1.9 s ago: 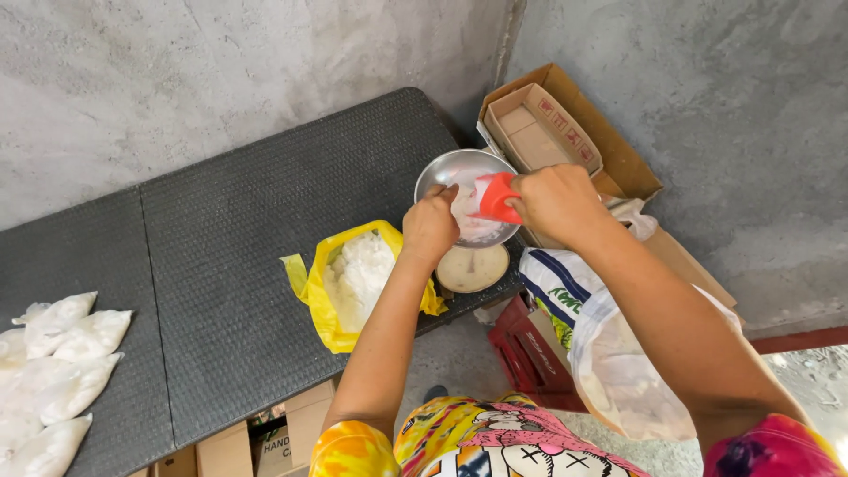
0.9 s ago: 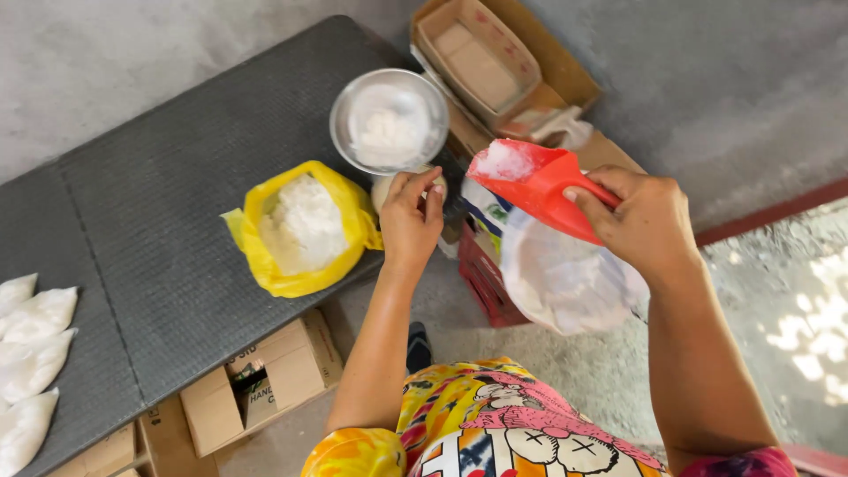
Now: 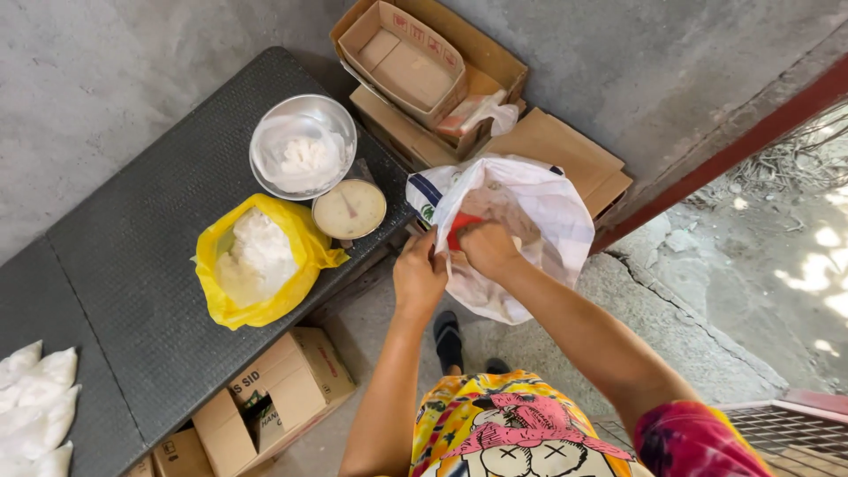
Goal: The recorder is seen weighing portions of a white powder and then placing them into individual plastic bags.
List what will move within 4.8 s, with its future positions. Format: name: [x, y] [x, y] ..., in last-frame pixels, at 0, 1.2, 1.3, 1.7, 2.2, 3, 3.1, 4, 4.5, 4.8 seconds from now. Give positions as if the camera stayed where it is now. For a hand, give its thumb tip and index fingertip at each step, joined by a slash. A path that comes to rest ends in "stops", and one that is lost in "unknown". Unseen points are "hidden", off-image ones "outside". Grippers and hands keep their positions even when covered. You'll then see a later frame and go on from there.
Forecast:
red plastic scoop: [461, 229] [472, 247] [468, 240] [476, 248] [516, 280] [376, 194] [336, 178] [265, 133] [320, 162] [461, 209]
left hand: [439, 254]/[435, 227] [430, 253]/[424, 225] [431, 253]/[424, 225] [435, 254]/[424, 226] [457, 277]/[439, 250] [286, 214]/[273, 189] [271, 200]/[257, 174] [263, 171]/[262, 139] [246, 176]/[233, 152] [359, 206]/[355, 187]
right hand: [469, 247]/[472, 246] [480, 255]/[490, 255] [474, 248]/[482, 249] [490, 255]/[499, 255] [543, 289]/[551, 277] [404, 196]/[417, 175] [360, 179]/[370, 156] [284, 127]/[291, 127] [344, 165]/[354, 148] [494, 221]/[507, 209]

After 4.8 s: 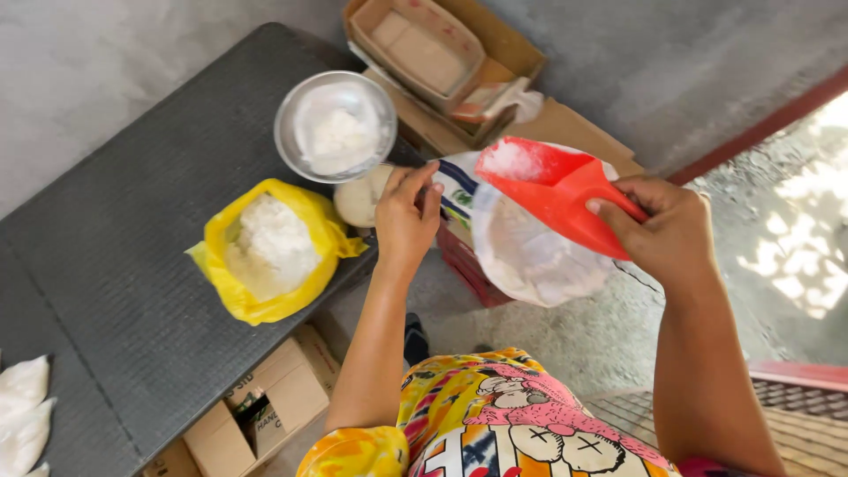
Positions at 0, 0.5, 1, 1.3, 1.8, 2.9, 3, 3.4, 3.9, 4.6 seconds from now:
red plastic scoop: [554, 191] [562, 250] [527, 222] [541, 237] [517, 221] [554, 243] [561, 245] [577, 249] [420, 160] [336, 104]
left hand: [437, 185]/[435, 164] [505, 230]/[501, 208] [498, 232]/[497, 208] [498, 231]/[495, 208] [497, 230]/[495, 206] [504, 228]/[498, 206] [506, 228]/[501, 207] [490, 249]/[492, 231] [338, 184]/[333, 162] [305, 146]/[301, 118]
right hand: [597, 204]/[607, 192] [579, 255]/[582, 231] [547, 231]/[549, 212] [556, 250]/[559, 230] [527, 230]/[533, 210] [573, 254]/[579, 223] [583, 260]/[590, 225] [610, 266]/[621, 220] [446, 171]/[447, 121] [360, 109]/[364, 110]

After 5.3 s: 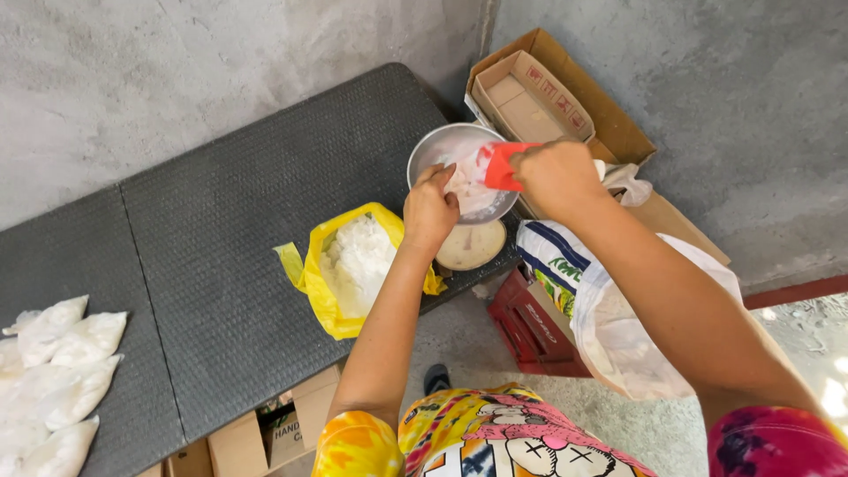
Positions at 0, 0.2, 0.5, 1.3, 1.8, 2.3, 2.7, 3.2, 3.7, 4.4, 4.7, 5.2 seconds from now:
red plastic scoop: [502, 166] [516, 176] [579, 211] [702, 340] [618, 306] [604, 293] [598, 290] [603, 304] [594, 289] [709, 333] [681, 287] [508, 168]
small clear plastic bag of white powder: [468, 182] [469, 180] [459, 165] stops
left hand: [448, 195]/[453, 165] [462, 195]/[461, 163] [511, 198]/[515, 169] [603, 284]/[604, 259] [603, 281]/[604, 259] [605, 288]/[607, 265] [598, 283]/[602, 259] [604, 288]/[607, 264] [603, 290]/[607, 265] [611, 295]/[611, 276] [550, 249]/[552, 229] [440, 181]/[444, 164]
right hand: [521, 176]/[526, 174] [537, 191]/[548, 181] [611, 227]/[628, 218] [732, 351]/[740, 344] [638, 313]/[643, 297] [616, 294]/[619, 286] [620, 301]/[622, 296] [618, 318]/[624, 310] [605, 301]/[610, 293] [751, 355]/[764, 334] [733, 307]/[749, 277] [526, 169]/[529, 149]

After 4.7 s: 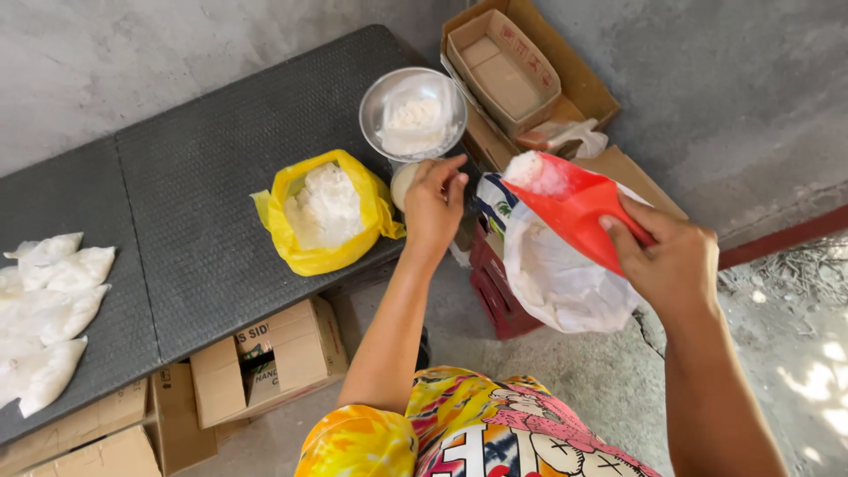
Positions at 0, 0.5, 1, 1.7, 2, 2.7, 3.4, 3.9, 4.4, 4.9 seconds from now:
red plastic scoop: [571, 205] [433, 108] [421, 97] [482, 128] [603, 207] [605, 278] [586, 261] [563, 275] [551, 262] [582, 277]
left hand: [462, 176]/[463, 157] [385, 128]/[389, 113] [399, 134]/[396, 130] [409, 132]/[409, 111] [506, 178]/[511, 165] [560, 212]/[554, 210] [539, 239]/[535, 213] [531, 247]/[535, 213] [528, 237]/[533, 205] [536, 245]/[533, 216]
right hand: [610, 220]/[627, 194] [447, 107]/[451, 90] [440, 92]/[448, 94] [509, 134]/[524, 110] [643, 220]/[663, 198] [620, 281]/[627, 271] [599, 268]/[604, 265] [576, 288]/[582, 278] [561, 273]/[567, 267] [604, 293]/[616, 284]

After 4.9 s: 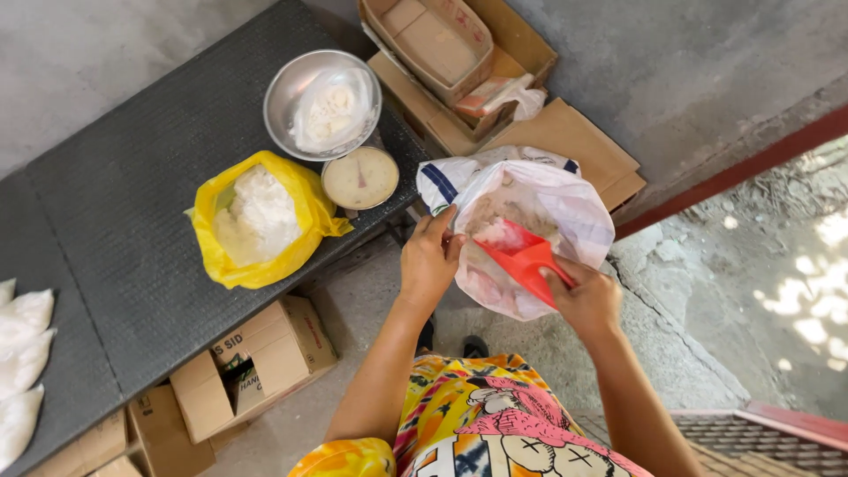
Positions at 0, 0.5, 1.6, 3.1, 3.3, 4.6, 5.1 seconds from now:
red plastic scoop: [522, 258] [491, 206] [334, 100] [492, 244] [507, 258] [536, 265] [374, 134]
left hand: [462, 239]/[454, 209] [355, 184]/[348, 160] [287, 129]/[281, 104] [455, 241]/[454, 216] [453, 240]/[450, 216] [432, 223]/[426, 203] [302, 156]/[283, 124]
right hand: [545, 273]/[557, 260] [531, 212]/[544, 189] [337, 95]/[347, 80] [509, 252]/[510, 246] [520, 265]/[525, 257] [587, 277]/[590, 253] [391, 139]/[392, 115]

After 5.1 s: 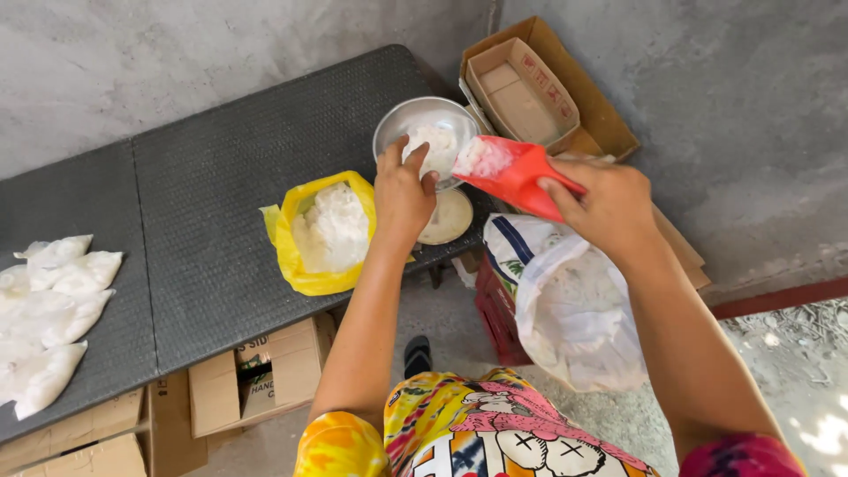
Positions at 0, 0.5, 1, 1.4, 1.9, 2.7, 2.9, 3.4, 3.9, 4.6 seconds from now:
red plastic scoop: [514, 174] [470, 135] [536, 192] [637, 325] [574, 313] [565, 311] stops
small clear plastic bag of white powder: [432, 150] [444, 152] [430, 148] [430, 148] [430, 148] [433, 155] [437, 137] [458, 161] [453, 167] [446, 187]
left hand: [432, 176]/[425, 145] [416, 162]/[414, 134] [447, 155]/[448, 131] [556, 243]/[562, 224] [545, 259]/[549, 237] [385, 114]/[381, 113] [376, 80]/[374, 79] [410, 78]/[403, 42] [460, 139]/[449, 136] [448, 151]/[452, 150]
right hand: [541, 182]/[546, 162] [466, 133]/[481, 131] [555, 184]/[565, 169] [689, 333]/[692, 318] [613, 309]/[609, 284] [445, 127]/[443, 121] [454, 68]/[452, 60] [435, 102]/[437, 92] [414, 73]/[406, 71] [433, 117]/[466, 130]

